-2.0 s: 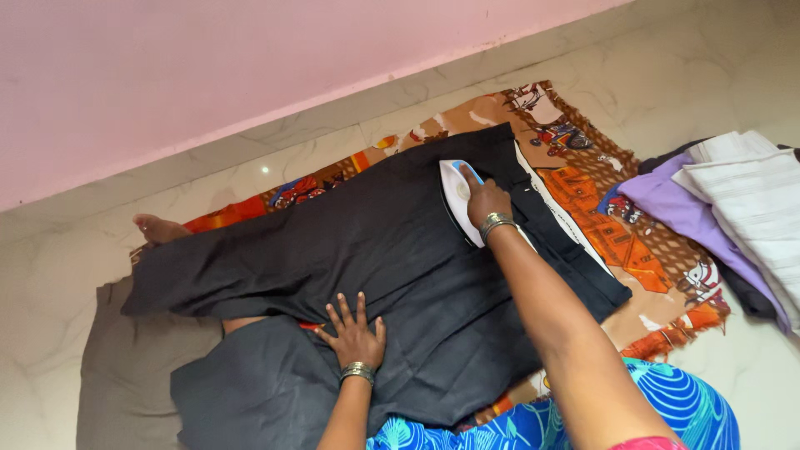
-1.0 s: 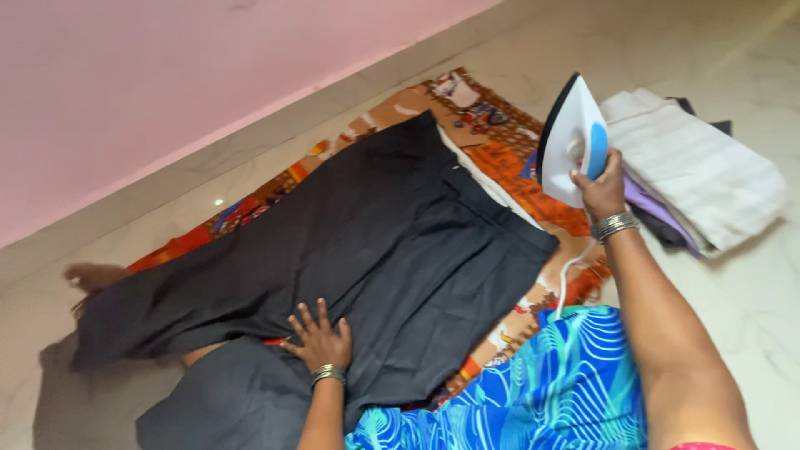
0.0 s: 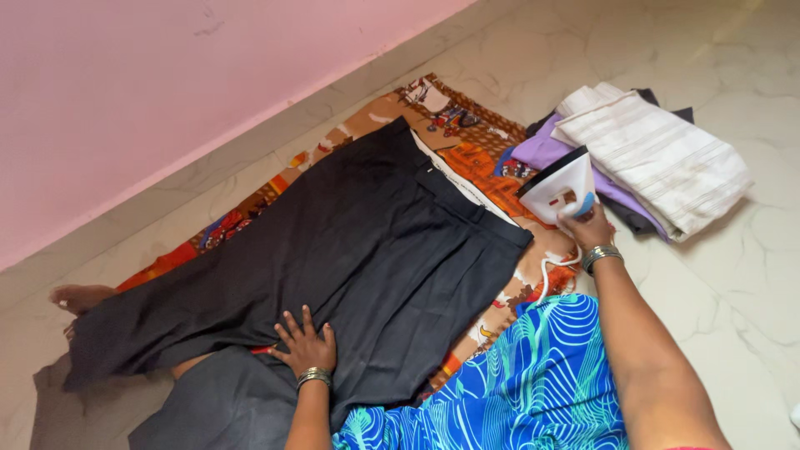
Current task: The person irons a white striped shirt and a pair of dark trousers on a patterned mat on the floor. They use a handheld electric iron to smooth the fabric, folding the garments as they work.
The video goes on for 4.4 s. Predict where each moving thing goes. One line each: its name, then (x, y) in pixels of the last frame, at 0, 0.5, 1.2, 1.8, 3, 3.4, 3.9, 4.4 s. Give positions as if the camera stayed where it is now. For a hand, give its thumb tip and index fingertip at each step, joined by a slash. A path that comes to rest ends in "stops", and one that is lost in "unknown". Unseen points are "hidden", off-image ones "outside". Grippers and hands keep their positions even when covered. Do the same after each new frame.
dark trousers: (319, 281) (324, 289) (319, 294) (329, 292) (246, 270) (260, 272) (271, 272) (268, 284)
left hand: (327, 325)/(304, 305) (338, 337)/(313, 316) outside outside outside outside (262, 409)/(259, 400) (282, 411)/(279, 403)
right hand: (557, 215)/(576, 199) (512, 262)/(524, 247) (484, 260)/(485, 249) (492, 248)/(488, 247) (410, 115)/(407, 82) (441, 165)/(451, 155) (411, 144)/(415, 118) (386, 130)/(375, 121)

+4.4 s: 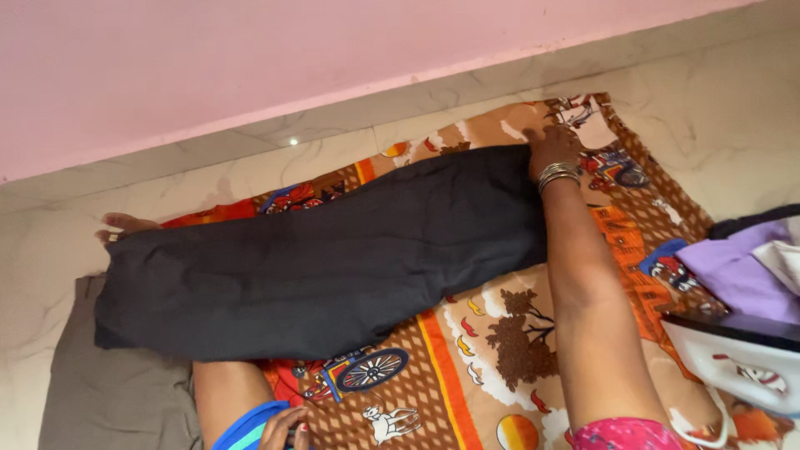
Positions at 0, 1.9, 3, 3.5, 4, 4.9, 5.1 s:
dark trousers: (338, 262) (399, 303) (369, 289) stops
left hand: (302, 420)/(302, 410) outside (107, 442)/(102, 428) (350, 326)/(334, 296) (314, 328)/(289, 306) stops
right hand: (534, 151)/(526, 134) outside (652, 340)/(646, 309) (386, 329)/(391, 292) (570, 257)/(593, 233) (535, 221)/(556, 192) (510, 226)/(533, 194)

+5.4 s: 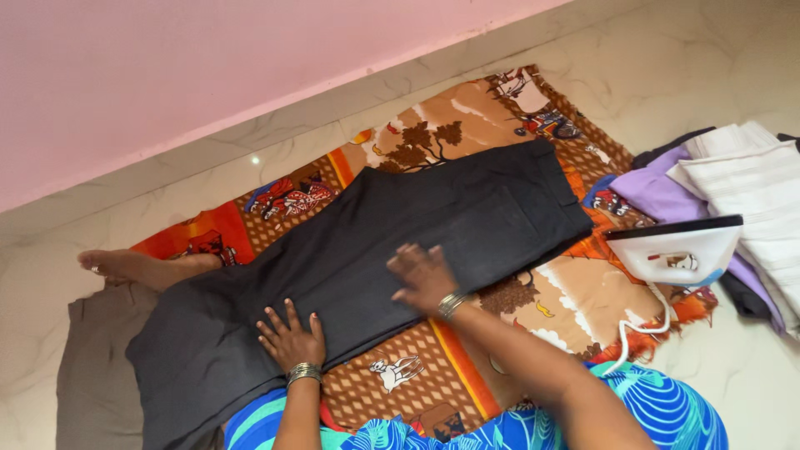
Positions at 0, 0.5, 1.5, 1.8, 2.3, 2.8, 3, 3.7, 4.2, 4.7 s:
white and blue electric iron: (675, 251) (675, 251) (675, 251) (675, 251) (675, 251) (691, 262) (679, 253) (520, 243) (514, 228) (520, 205)
left hand: (314, 315)/(286, 299) (358, 290)/(334, 270) (417, 282)/(403, 250) (338, 307)/(316, 290) (307, 325)/(280, 308) (324, 331)/(296, 306) (355, 348)/(330, 326) (367, 359)/(344, 333) stops
right hand: (402, 291)/(399, 257) (512, 228)/(532, 203) (506, 223)/(524, 199) (510, 226)/(529, 202) (551, 244)/(556, 218) (673, 286)/(711, 273) (664, 272)/(697, 268) (524, 242)/(538, 196) (525, 226)/(508, 192) (535, 208)/(522, 168)

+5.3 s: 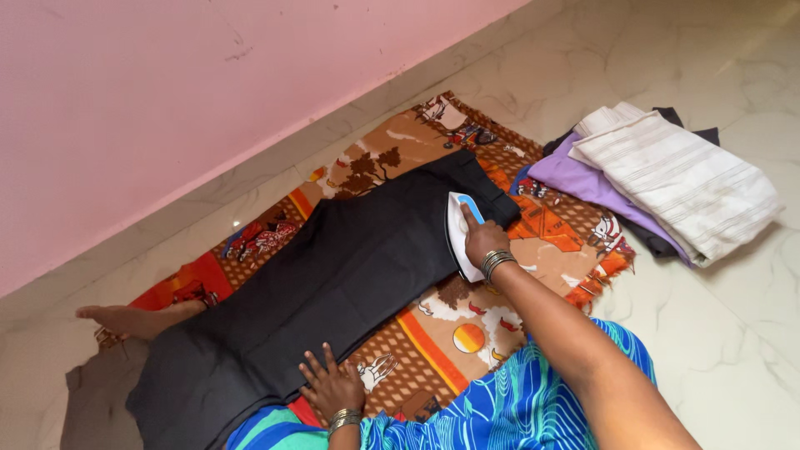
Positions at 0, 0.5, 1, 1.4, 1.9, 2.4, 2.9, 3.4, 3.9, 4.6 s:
white and blue electric iron: (468, 234) (457, 209) (457, 208) (470, 203) (464, 185) (478, 198) (472, 193) (460, 176) (398, 254) (396, 216)
right hand: (472, 233)/(464, 205) (468, 207)/(452, 178) (472, 205)/(454, 177) (479, 202)/(473, 173) (474, 181)/(462, 154) (488, 195)/(473, 169) (480, 190)/(467, 165) (461, 173)/(454, 143) (405, 248)/(384, 227) (406, 210)/(381, 191)

